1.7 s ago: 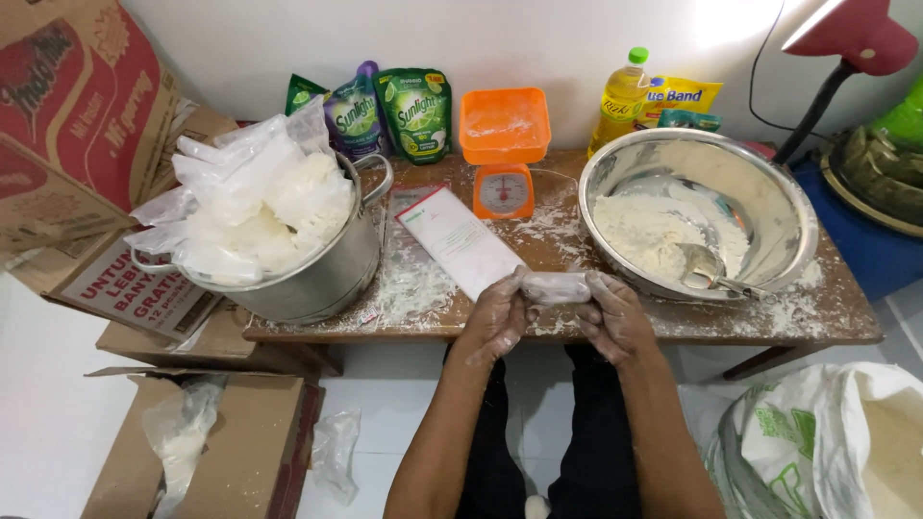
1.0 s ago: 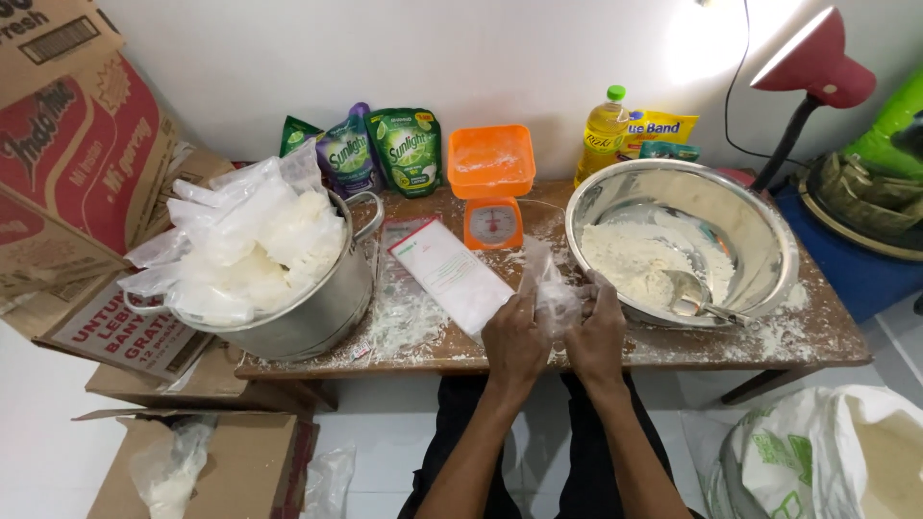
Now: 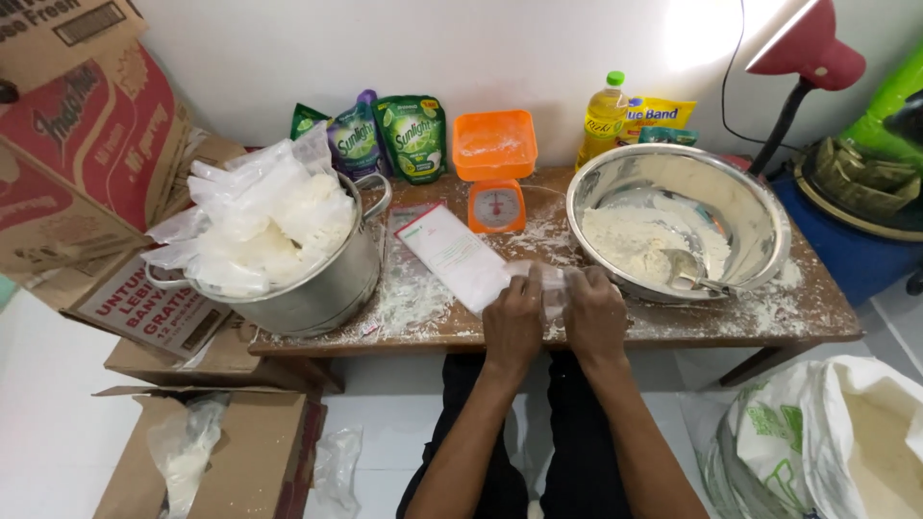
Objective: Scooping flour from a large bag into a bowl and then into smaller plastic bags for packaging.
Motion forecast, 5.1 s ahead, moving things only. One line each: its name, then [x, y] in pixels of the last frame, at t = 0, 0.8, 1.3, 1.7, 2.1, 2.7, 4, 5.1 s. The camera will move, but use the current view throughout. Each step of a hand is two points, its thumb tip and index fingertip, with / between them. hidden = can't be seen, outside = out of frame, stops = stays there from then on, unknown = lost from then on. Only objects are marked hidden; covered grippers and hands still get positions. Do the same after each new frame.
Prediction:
small clear plastic bag: [549, 285] [554, 271] [565, 274] [561, 276] [569, 264] [668, 230] [638, 198] [613, 173]
metal scoop: [684, 271] [684, 271] [684, 271] [684, 271] [684, 271] hidden [700, 238] [687, 250]
left hand: [535, 290]/[534, 268] [551, 288]/[544, 267] [558, 280]/[552, 280] [544, 276]/[545, 275] [556, 254]/[550, 259] [665, 211]/[651, 218] [628, 177]/[623, 181] [592, 163]/[590, 157]
right hand: [576, 286]/[570, 283] [589, 288]/[583, 276] [588, 282]/[584, 268] [577, 273]/[580, 269] [579, 266]/[586, 260] [681, 218]/[690, 225] [748, 246]/[747, 260] [716, 265]/[718, 270]

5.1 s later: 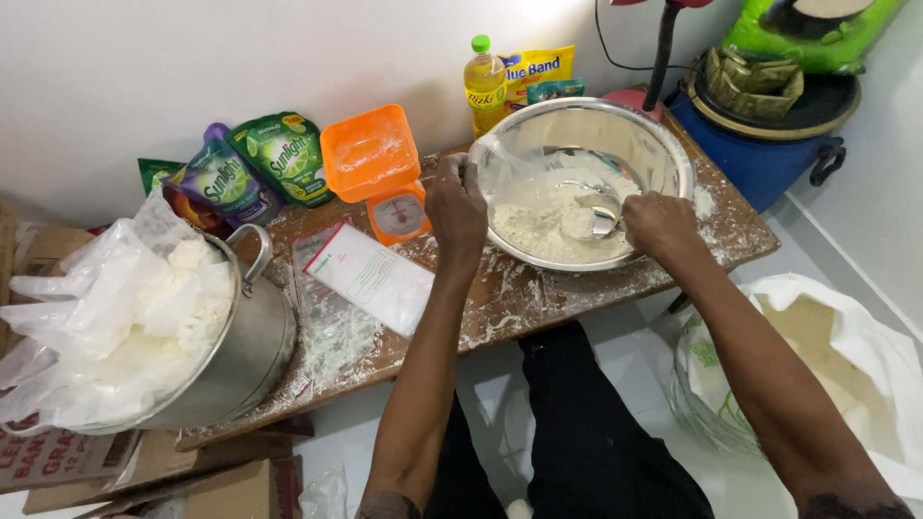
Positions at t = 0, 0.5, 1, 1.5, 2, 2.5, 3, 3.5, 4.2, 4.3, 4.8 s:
small clear plastic bag: [499, 170] [498, 155] [537, 161] [555, 160] [573, 168] [600, 179] [596, 182] [585, 173] [583, 174] [584, 170] [573, 191]
metal scoop: [603, 219] [604, 206] [627, 198] [647, 194] [642, 184] [641, 191] [614, 179] [602, 156] [661, 165] [644, 193] [587, 232]
left hand: [472, 165]/[468, 158] [478, 143]/[475, 138] [513, 158]/[516, 149] [534, 159]/[534, 154] [548, 168]/[552, 166] [584, 185]/[592, 176] [584, 171]/[586, 168] [568, 163]/[574, 168] [559, 153]/[561, 153] [560, 144]/[561, 144] [559, 158]/[559, 155]
right hand: [636, 226]/[639, 230] [642, 223]/[643, 234] [690, 229]/[684, 223] [700, 226]/[700, 217] [701, 217]/[701, 206] [713, 202]/[714, 215] [663, 162]/[661, 181] [647, 157]/[646, 170] [720, 169]/[719, 173] [700, 171]/[696, 194] [619, 244]/[621, 250]

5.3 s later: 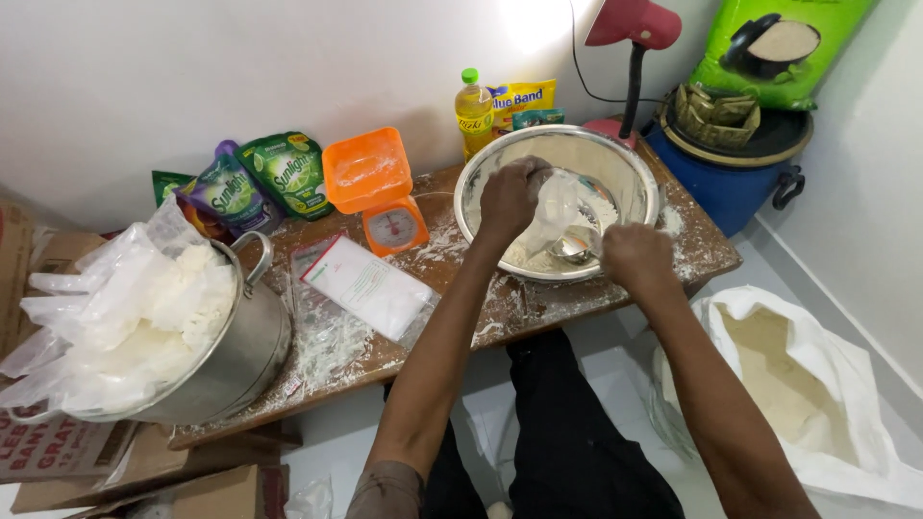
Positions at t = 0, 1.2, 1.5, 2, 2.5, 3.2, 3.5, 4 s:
small clear plastic bag: [557, 206] [574, 192] [572, 188] [491, 166] [343, 135] [345, 154] [345, 153] [337, 156]
left hand: [545, 172]/[551, 170] [556, 166]/[549, 159] [551, 159]/[550, 156] [466, 127]/[467, 126] [310, 96]/[315, 97] [321, 132]/[328, 135] [327, 128]/[325, 129] [282, 127]/[305, 146]
right hand: [611, 246]/[618, 258] [602, 192]/[602, 185] [608, 174]/[607, 178] [518, 136]/[525, 138] [375, 91]/[383, 101] [373, 129]/[376, 139] [353, 126]/[372, 121] [371, 129]/[390, 137]

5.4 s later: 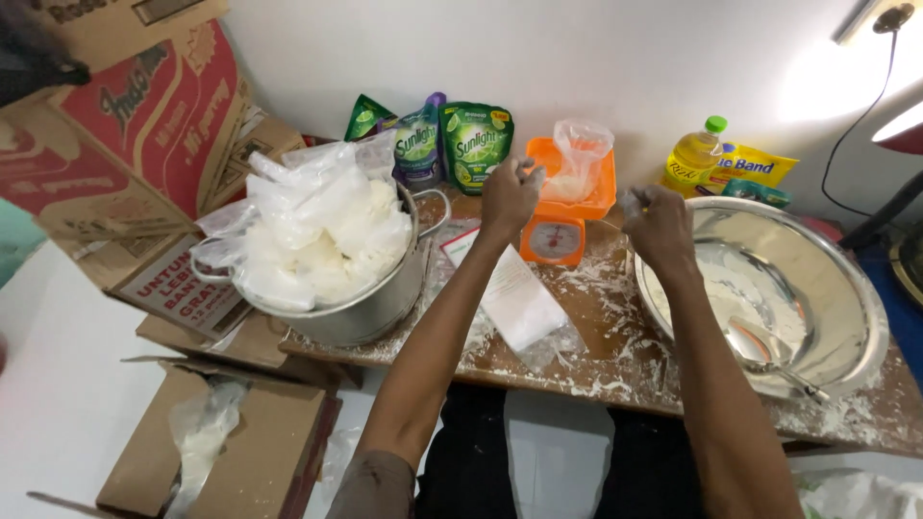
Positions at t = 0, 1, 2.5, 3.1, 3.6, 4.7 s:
small clear plastic bag: [577, 160] [597, 153] [802, 282] [746, 271] [735, 256] [746, 248]
metal scoop: [759, 347] [759, 347] [759, 359] [745, 340] [771, 307] [772, 322]
left hand: [543, 170]/[532, 165] [584, 117]/[589, 129] [795, 248]/[785, 262] [745, 233]/[736, 249] [731, 217]/[729, 214] [752, 201]/[745, 200]
right hand: [628, 199]/[628, 201] [627, 130]/[614, 148] [798, 373]/[813, 382] [798, 349]/[793, 362] [840, 322]/[830, 335] [829, 364]/[821, 364]

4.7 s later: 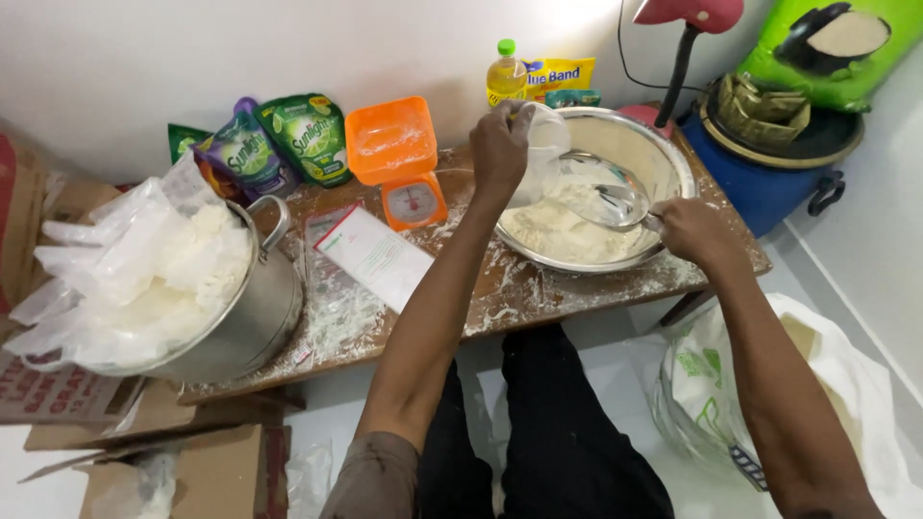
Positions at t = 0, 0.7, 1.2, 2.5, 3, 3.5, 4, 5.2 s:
small clear plastic bag: [541, 151] [564, 161] [580, 162] [600, 167] [588, 172] [588, 179] [589, 183] [590, 167]
metal scoop: [611, 206] [632, 204] [663, 195] [659, 145] [610, 238] [594, 236] [598, 242] [598, 242]
left hand: [529, 108]/[529, 108] [552, 120]/[550, 123] [564, 132]/[557, 136] [583, 140]/[586, 143] [572, 134]/[576, 133] [575, 142]/[576, 143] [585, 142]/[589, 143] [572, 143]/[577, 146]
right hand: [658, 225]/[656, 227] [690, 228]/[684, 223] [723, 226]/[726, 229] [729, 134]/[725, 166] [645, 226]/[648, 245] [627, 241]/[630, 249] [641, 232]/[655, 233] [612, 159]/[608, 167]

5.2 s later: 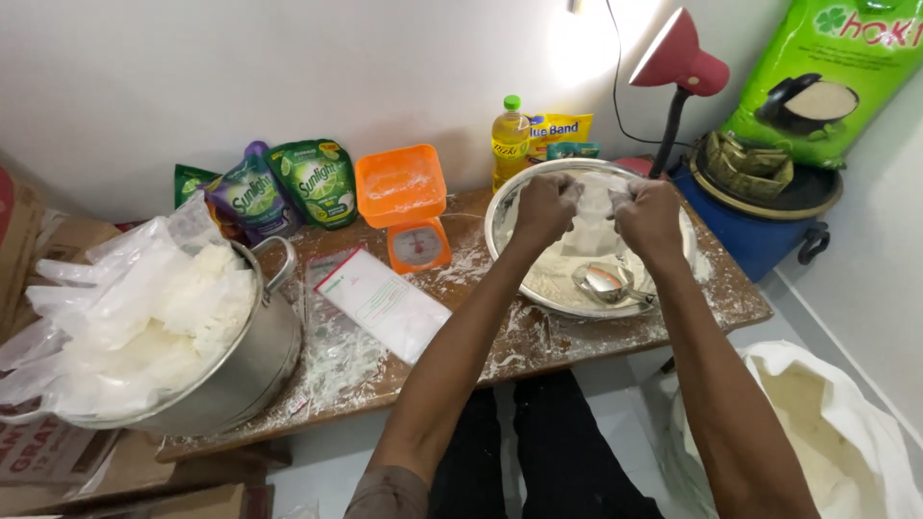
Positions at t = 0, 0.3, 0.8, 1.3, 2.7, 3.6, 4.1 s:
small clear plastic bag: [594, 212] [546, 186] [383, 137] [378, 165] [377, 178] [385, 163] [384, 157]
left hand: [578, 189]/[581, 192] [525, 159]/[531, 163] [349, 104]/[358, 108] [353, 144]/[352, 139] [335, 195]/[331, 187] [360, 143]/[370, 148] [361, 131]/[372, 135]
right hand: [616, 205]/[612, 212] [569, 163]/[566, 173] [393, 98]/[398, 116] [386, 139]/[393, 155] [449, 169]/[450, 189] [391, 139]/[400, 157] [399, 132]/[397, 151]

